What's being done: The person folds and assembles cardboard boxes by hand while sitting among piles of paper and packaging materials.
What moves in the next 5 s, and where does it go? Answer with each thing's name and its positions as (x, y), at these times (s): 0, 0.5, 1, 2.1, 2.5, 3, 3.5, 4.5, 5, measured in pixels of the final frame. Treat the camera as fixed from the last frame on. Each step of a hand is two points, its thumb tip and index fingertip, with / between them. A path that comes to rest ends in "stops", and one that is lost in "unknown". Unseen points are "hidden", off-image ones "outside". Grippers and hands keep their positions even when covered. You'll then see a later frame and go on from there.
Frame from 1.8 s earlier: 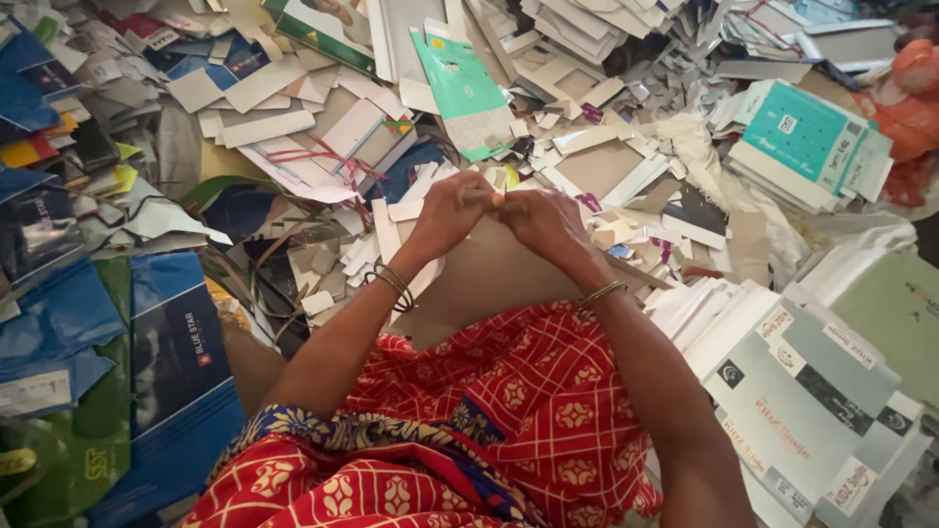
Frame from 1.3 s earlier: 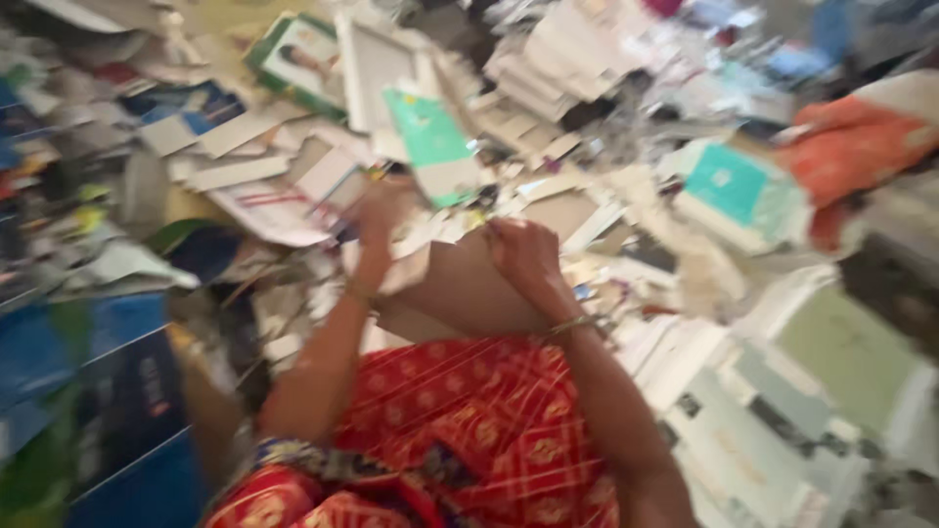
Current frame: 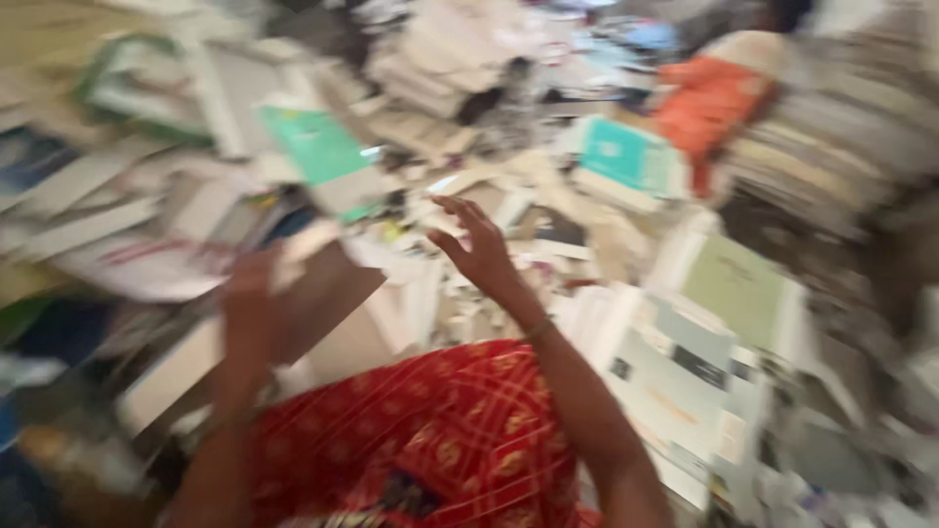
light blue "THE BOYZ" cardboard box: (271, 323) (301, 349) (301, 370) (241, 325) (196, 220) (299, 166) (306, 212) (380, 230) (302, 356)
left hand: (297, 271)/(279, 245) (343, 299)/(354, 292) (353, 355)/(358, 329) (288, 292)/(292, 273) (298, 283)/(289, 244) (265, 320)/(222, 264) (176, 319)/(202, 291) (259, 334)/(273, 326) (133, 341)/(183, 307)
right hand: (435, 240)/(438, 198) (381, 293)/(378, 292) (380, 325)/(380, 326) (452, 231)/(449, 229) (413, 281)/(416, 229) (460, 215)/(479, 179) (456, 212)/(483, 184) (453, 202)/(446, 187) (393, 380)/(367, 401)

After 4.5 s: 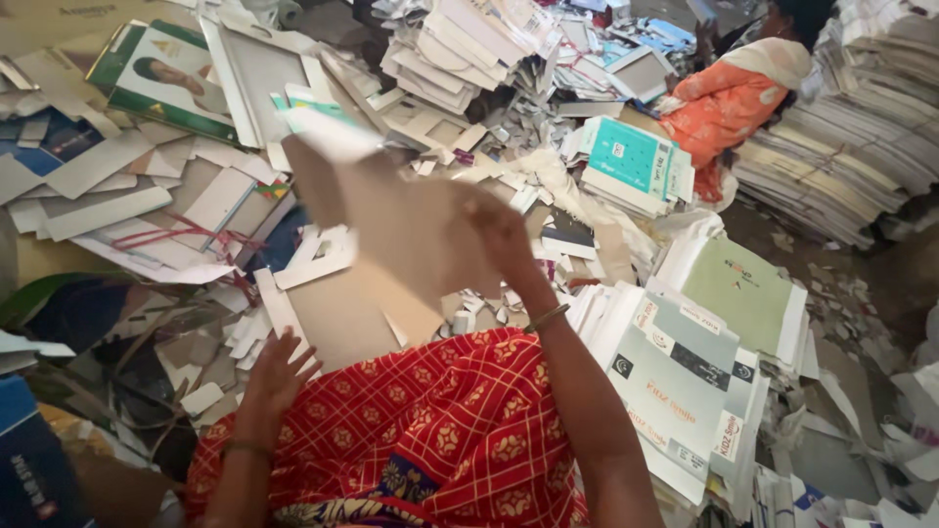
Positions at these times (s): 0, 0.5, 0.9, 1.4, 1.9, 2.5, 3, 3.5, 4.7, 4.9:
light blue "THE BOYZ" cardboard box: (396, 235) (318, 357) (309, 302) (304, 268) (368, 317) (353, 302) (356, 266) (316, 229) (356, 188) (375, 162)
left hand: (277, 334)/(291, 326) (159, 337)/(207, 306) (210, 357)/(186, 293) (291, 311)/(329, 288) (290, 311)/(331, 298) (300, 353)/(269, 297) (235, 295)/(233, 279) (222, 300)/(183, 266) (157, 285)/(188, 266) (202, 335)/(263, 265)
right hand: (468, 209)/(462, 194) (406, 383)/(379, 403) (416, 388)/(389, 391) (421, 296)/(433, 224) (431, 311)/(439, 240) (447, 239)/(441, 231) (521, 195)/(523, 178) (513, 199)/(455, 215) (492, 221)/(502, 186) (502, 210)/(521, 175)

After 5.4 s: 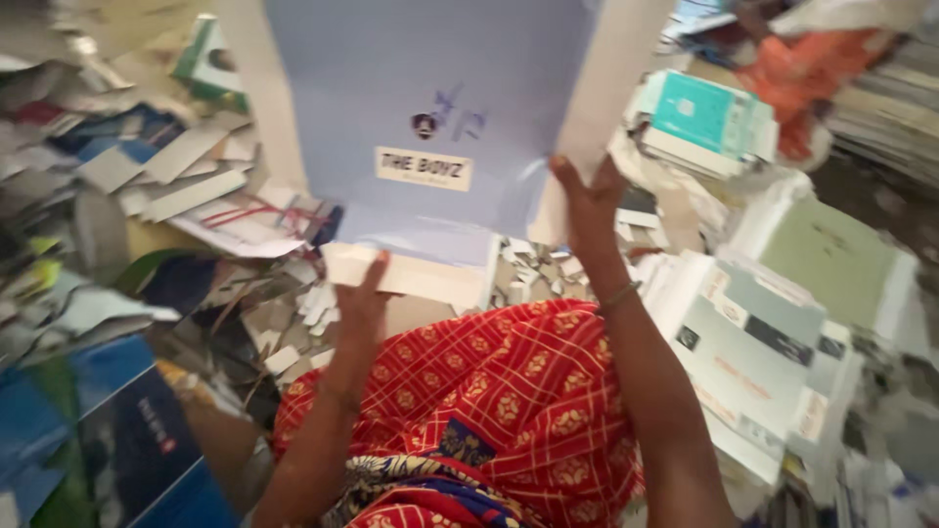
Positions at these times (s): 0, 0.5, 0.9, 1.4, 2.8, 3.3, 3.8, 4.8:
light blue "THE BOYZ" cardboard box: (433, 103) (447, 116) (457, 190) (433, 237) (427, 182) (423, 206) (762, 183) (769, 343)
left hand: (380, 258)/(372, 254) (399, 279)/(399, 271) (324, 250)/(214, 193) (309, 271)/(277, 221) (288, 272)/(274, 224) (256, 239)/(232, 232) (336, 284)/(336, 261) (372, 371)/(378, 361)
right hand: (555, 164)/(592, 128) (560, 172)/(585, 140) (575, 192)/(558, 182) (542, 196)/(546, 180) (586, 183)/(589, 178) (590, 195)/(598, 183) (735, 315)/(761, 289) (766, 405)/(797, 417)

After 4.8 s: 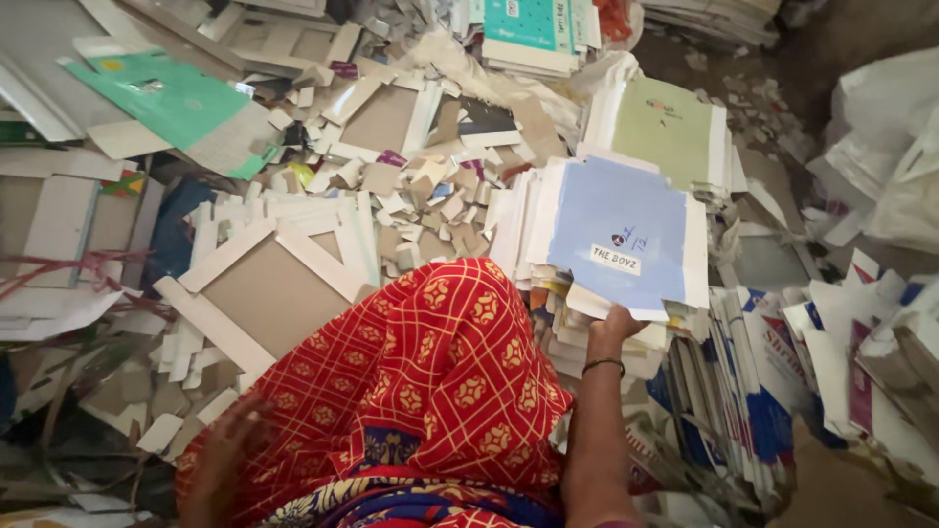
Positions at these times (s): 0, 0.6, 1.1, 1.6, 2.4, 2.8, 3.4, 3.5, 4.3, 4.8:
brown cardboard box with white flaps: (271, 298) (271, 298) (271, 298) (271, 298) (255, 286) (196, 262) (189, 229) (184, 230) (184, 242) (226, 256)
left hand: (256, 412)/(261, 396) (257, 411)/(263, 396) (245, 410)/(252, 396) (202, 339)/(221, 331) (240, 325)/(194, 320) (172, 304)/(119, 286) (144, 317)/(52, 313) (143, 315)/(53, 309) (52, 309)/(44, 299) (102, 324)/(113, 305)
right hand: (632, 290)/(657, 291) (636, 305)/(666, 314) (658, 303)/(670, 297) (348, 244)/(316, 228) (325, 299)/(276, 286) (302, 312)/(288, 305) (281, 230)/(274, 157) (273, 217)/(279, 138) (275, 184)/(280, 175) (297, 170)/(288, 156)

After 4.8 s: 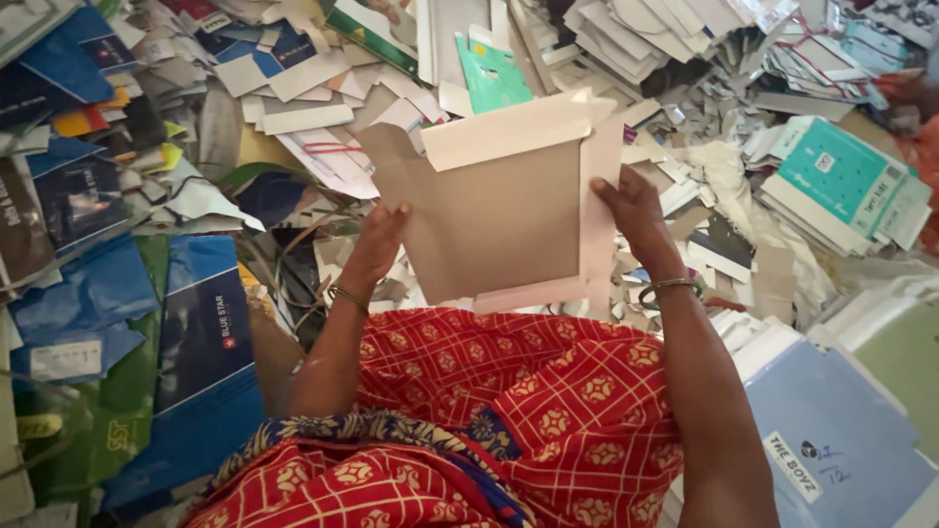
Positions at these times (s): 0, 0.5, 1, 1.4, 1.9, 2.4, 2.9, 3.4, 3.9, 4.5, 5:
brown cardboard box with white flaps: (502, 213) (501, 237) (504, 263) (519, 266) (507, 268) (528, 257) (531, 250) (531, 265) (529, 266) (524, 272) (540, 277)
left hand: (405, 207)/(413, 199) (492, 232)/(451, 161) (454, 206)/(451, 200) (478, 217)/(480, 190) (494, 223)/(503, 215) (496, 189)/(508, 177) (502, 212)/(508, 203) (505, 221)/(509, 213) (507, 221)/(509, 212) (502, 220)/(491, 210) (499, 242)/(493, 241)
right hand: (595, 184)/(593, 171) (562, 201)/(566, 191) (566, 211)/(568, 193) (554, 219)/(545, 206) (518, 235)/(515, 222) (534, 199)/(530, 200) (528, 219)/(523, 216) (526, 222)/(523, 226) (525, 222)/(525, 228) (520, 223)/(515, 226) (520, 234)/(503, 230)

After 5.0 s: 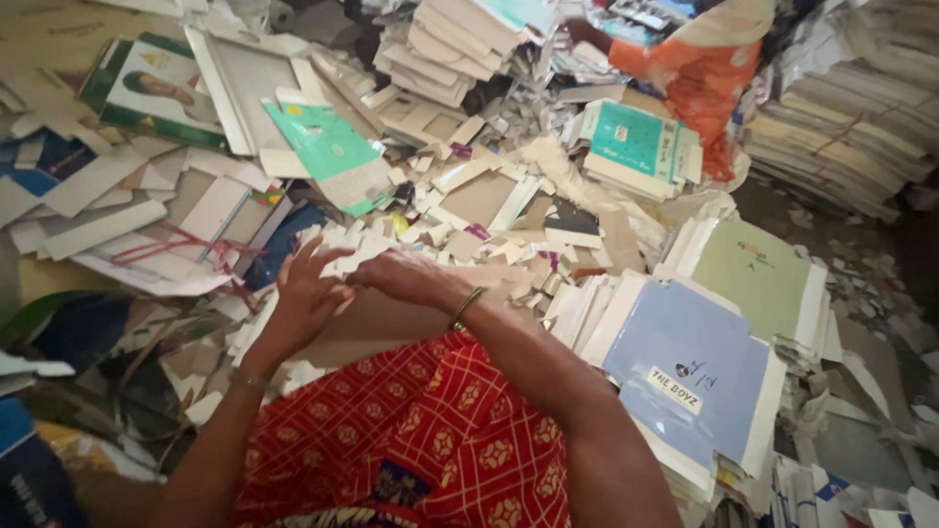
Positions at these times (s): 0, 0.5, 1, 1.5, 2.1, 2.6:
brown cardboard box with white flaps: (403, 312) (433, 231) (340, 247) (276, 284) (318, 352) (306, 351)
left hand: (348, 294)/(343, 294) (374, 338)/(364, 339) (252, 292)/(187, 256) (249, 240)/(238, 212) (340, 300)/(347, 290) (350, 302)/(350, 285)
right hand: (368, 279)/(350, 280) (418, 201)/(409, 196) (423, 197)/(423, 193) (434, 223)/(424, 196) (372, 287)/(371, 290) (366, 295)/(361, 295)

